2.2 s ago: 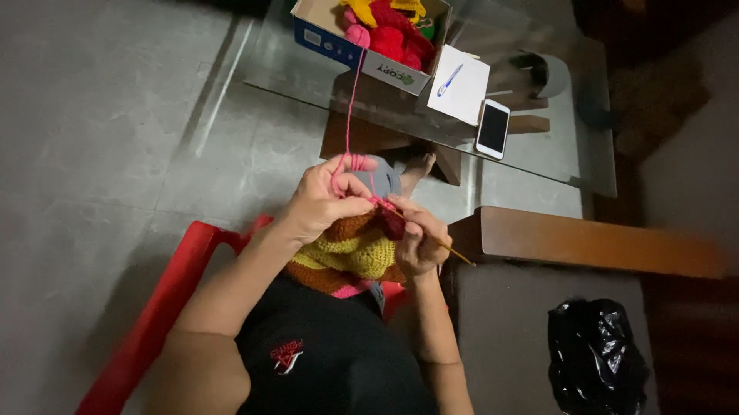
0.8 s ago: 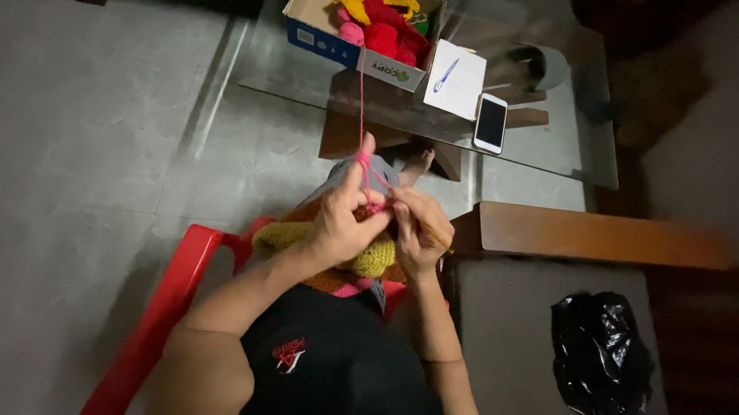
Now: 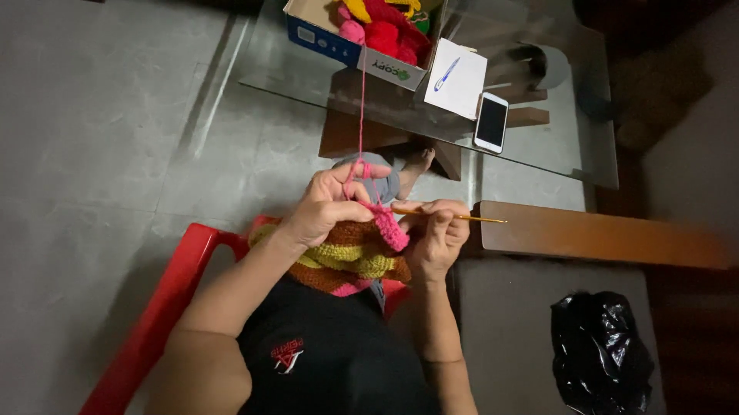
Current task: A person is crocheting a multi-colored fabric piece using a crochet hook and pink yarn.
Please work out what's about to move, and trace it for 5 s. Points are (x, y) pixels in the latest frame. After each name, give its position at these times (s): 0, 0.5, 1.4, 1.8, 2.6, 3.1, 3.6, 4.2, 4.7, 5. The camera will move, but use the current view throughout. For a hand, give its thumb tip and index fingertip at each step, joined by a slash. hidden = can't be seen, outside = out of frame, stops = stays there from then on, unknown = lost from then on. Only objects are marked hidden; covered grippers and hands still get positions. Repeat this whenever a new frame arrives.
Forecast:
gold crochet hook: (445, 216) (435, 217) (443, 218) (418, 226) (446, 233) (446, 243) (446, 231) (418, 236) (431, 208) (444, 211)
pink yarn strand: (361, 119) (360, 120) (361, 114) (360, 113) (361, 118) (363, 119) (355, 118) (350, 118) (339, 120) (338, 123)
left hand: (375, 218)/(386, 167) (376, 196)/(377, 187) (313, 204)/(371, 151) (397, 211)/(350, 137) (378, 216)/(395, 159) (375, 220)/(400, 169) (382, 228)/(398, 177) (391, 222)/(385, 154) (378, 227)/(383, 174) (371, 227)/(384, 184)
right hand: (452, 215)/(429, 214) (426, 206)/(417, 201) (439, 211)/(426, 210) (396, 213)/(402, 203) (452, 231)/(430, 222) (445, 241)/(429, 229) (451, 231)/(429, 225) (400, 215)/(399, 204) (441, 201)/(425, 199) (440, 204)/(423, 207)

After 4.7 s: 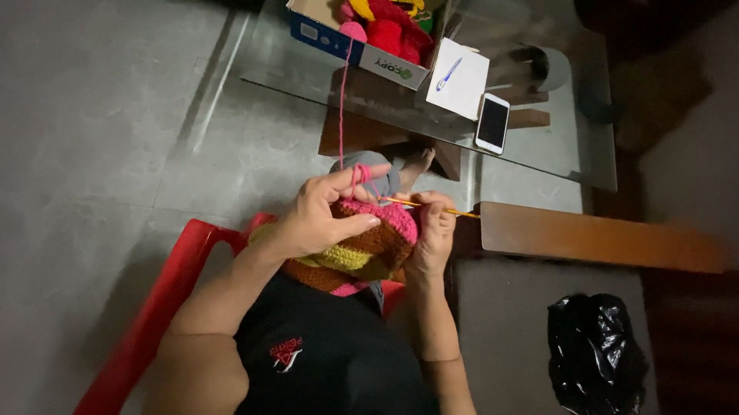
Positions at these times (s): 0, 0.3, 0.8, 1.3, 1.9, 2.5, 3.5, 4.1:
gold crochet hook: (432, 207) (445, 210) (419, 233) (426, 237) (414, 233) (445, 230) (433, 243) (443, 226)
pink yarn strand: (342, 118) (340, 121) (342, 118) (338, 118) (362, 112) (351, 116) (348, 116) (359, 117)
left hand: (380, 226)/(384, 172) (372, 226)/(386, 183) (378, 214)/(389, 172) (373, 209)/(372, 195) (393, 222)/(380, 142) (384, 218)/(393, 164) (377, 210)/(383, 156) (369, 225)/(391, 192)
right hand: (442, 201)/(426, 198) (442, 203)/(424, 206) (392, 222)/(391, 214) (434, 240)/(415, 230) (399, 223)/(400, 210) (443, 229)/(425, 221) (425, 240)/(417, 223) (458, 225)/(439, 224)

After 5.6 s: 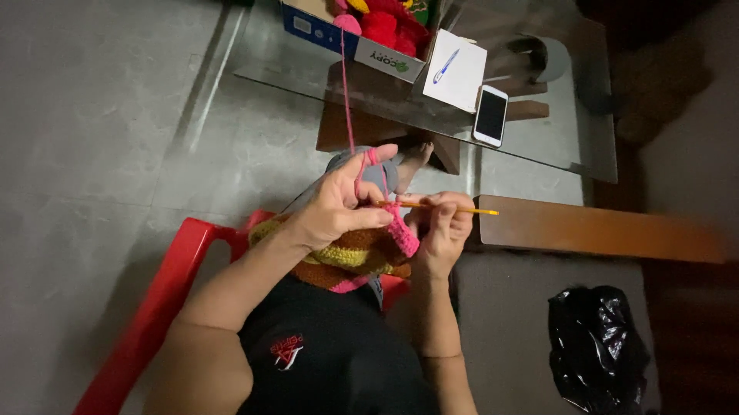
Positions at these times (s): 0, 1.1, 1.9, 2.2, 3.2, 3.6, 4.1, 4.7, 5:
gold crochet hook: (439, 207) (430, 209) (426, 204) (447, 211) (404, 226) (443, 230) (407, 222) (446, 233) (425, 215)
pink yarn strand: (348, 110) (345, 109) (343, 112) (336, 113) (332, 114) (337, 112) (347, 111) (335, 110) (343, 111)
left hand: (394, 224)/(393, 149) (392, 216)/(381, 138) (383, 223)/(385, 156) (374, 224)/(387, 165) (378, 209)/(381, 168) (384, 220)/(380, 166) (387, 217)/(371, 137) (376, 208)/(377, 148) (392, 218)/(389, 156)
right hand: (456, 204)/(437, 203) (443, 205)/(428, 203) (440, 206)/(423, 194) (462, 206)/(438, 204) (388, 228)/(388, 218) (445, 230)/(423, 218) (392, 222)/(395, 210) (452, 232)/(431, 225) (436, 213)/(420, 209)

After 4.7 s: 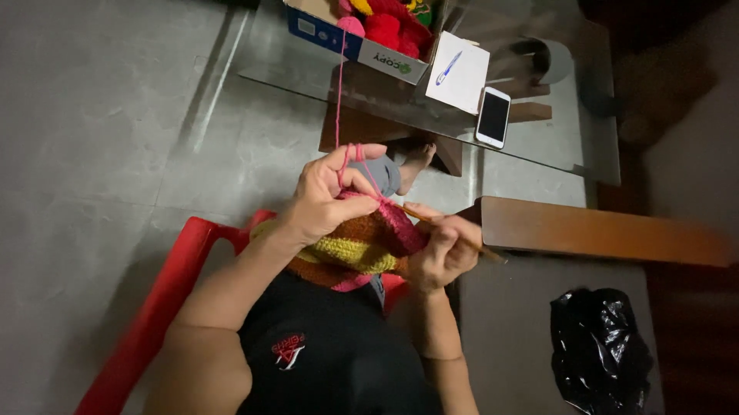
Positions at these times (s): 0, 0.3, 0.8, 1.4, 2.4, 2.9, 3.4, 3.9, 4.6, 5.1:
gold crochet hook: (448, 233) (427, 216) (409, 213) (434, 239) (446, 210) (445, 222) (438, 208) (441, 213) (427, 221) (438, 211)
left hand: (379, 208)/(380, 149) (394, 218)/(392, 157) (391, 213)/(382, 144) (370, 210)/(389, 159) (390, 220)/(400, 167) (371, 228)/(398, 183) (384, 219)/(387, 149) (348, 186)/(346, 193) (386, 218)/(371, 124) (379, 218)/(366, 130)
right hand: (454, 231)/(433, 225) (438, 214)/(422, 210) (396, 212)/(397, 201) (441, 241)/(422, 227) (462, 206)/(441, 206) (463, 216)/(441, 218) (449, 202)/(432, 202) (456, 197)/(438, 205) (403, 209)/(405, 198) (429, 204)/(422, 203)

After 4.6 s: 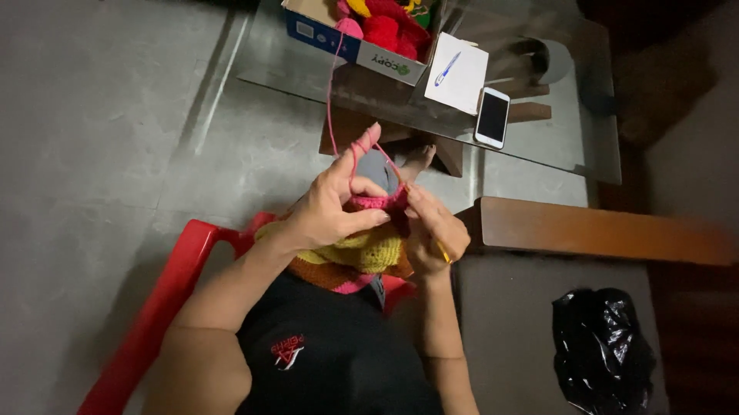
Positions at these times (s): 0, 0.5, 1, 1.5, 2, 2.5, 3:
gold crochet hook: (425, 220) (436, 210) (438, 201) (434, 224) (398, 225) (436, 222) (429, 220)
pink yarn strand: (329, 111) (336, 110) (338, 112) (333, 114) (345, 115) (344, 113) (328, 109)
left hand: (384, 217)/(368, 124) (376, 218)/(363, 130) (382, 219)/(383, 155) (373, 209)/(377, 153) (380, 209)/(379, 158) (387, 220)/(388, 180) (357, 178)/(364, 170)
right hand: (400, 208)/(402, 197) (427, 202)/(420, 202) (452, 201)/(435, 196) (438, 222)/(423, 219) (384, 221)/(386, 210) (434, 215)/(416, 211) (444, 210)/(427, 215)

